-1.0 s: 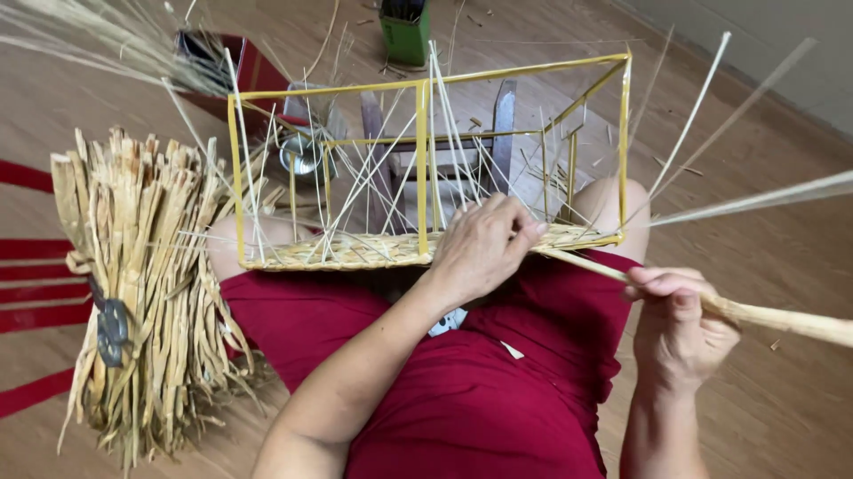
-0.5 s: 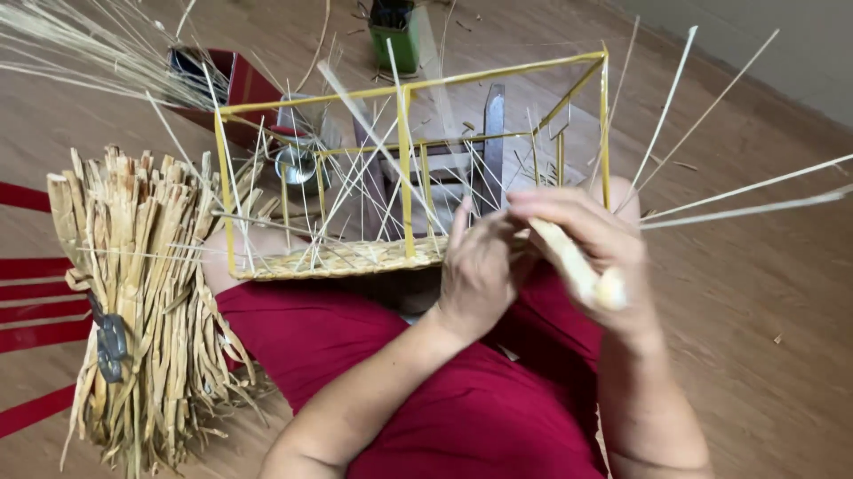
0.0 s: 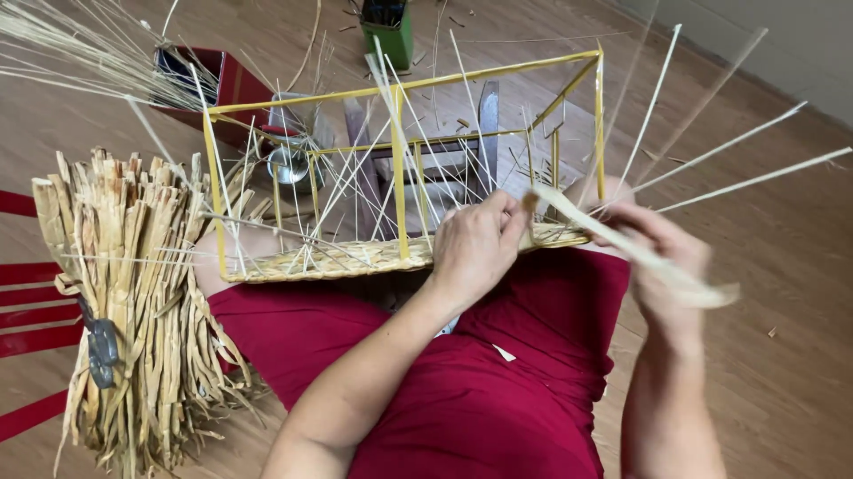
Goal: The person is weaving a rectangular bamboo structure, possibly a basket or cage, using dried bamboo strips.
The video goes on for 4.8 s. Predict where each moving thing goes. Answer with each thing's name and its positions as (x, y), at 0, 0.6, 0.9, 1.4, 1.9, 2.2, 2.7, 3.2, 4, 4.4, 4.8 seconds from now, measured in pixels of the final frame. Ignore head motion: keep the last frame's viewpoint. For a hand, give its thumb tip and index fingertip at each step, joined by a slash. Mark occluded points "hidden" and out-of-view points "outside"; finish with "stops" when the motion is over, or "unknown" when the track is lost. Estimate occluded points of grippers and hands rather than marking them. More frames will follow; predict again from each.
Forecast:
flat tan dried weaving strip: (606, 236) (548, 143) (558, 147) (578, 171) (541, 193) (532, 189) (539, 238) (565, 318) (566, 162) (544, 135) (568, 173)
left hand: (522, 211)/(515, 216) (524, 234)/(515, 203) (525, 240)/(514, 236) (535, 257)/(526, 236) (522, 253)/(520, 230) (524, 239)/(515, 237) (526, 230)/(515, 234) (534, 237)/(534, 221) (535, 220)/(524, 226) (542, 213)/(530, 222) (540, 250)/(527, 228)
right hand: (628, 227)/(612, 206) (556, 131)/(547, 117) (556, 144)/(555, 144) (555, 202)/(552, 198) (540, 238)/(538, 218) (561, 227)/(533, 184) (565, 268)/(553, 273) (554, 287)/(553, 266) (676, 182)/(674, 175) (538, 183)/(529, 166) (561, 176)/(551, 172)

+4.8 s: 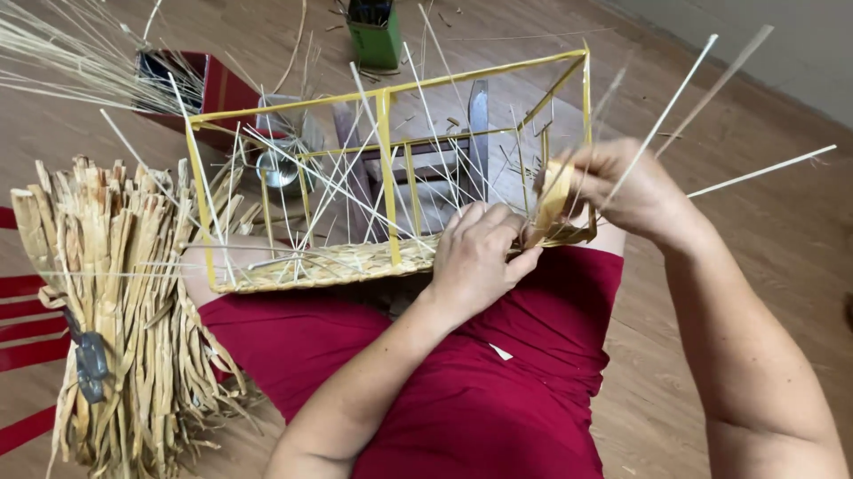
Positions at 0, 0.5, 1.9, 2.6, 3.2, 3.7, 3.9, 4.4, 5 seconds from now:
flat tan dried weaving strip: (560, 176) (557, 201) (580, 312) (569, 186) (575, 200) (537, 141) (571, 174) (584, 195) (552, 222)
left hand: (534, 253)/(520, 231) (528, 257)/(521, 228) (529, 234)/(516, 234) (534, 216)/(528, 217) (534, 214)/(527, 210) (541, 263)/(527, 212) (545, 259)/(536, 225) (551, 254)/(537, 238) (544, 259)/(534, 234)
right hand: (553, 179)/(543, 175) (537, 238)/(530, 227) (573, 279)/(561, 293) (570, 219)/(555, 194) (551, 196)/(536, 180) (549, 139)/(530, 124) (557, 174)/(567, 147) (581, 211)/(568, 203) (550, 236)/(543, 220)

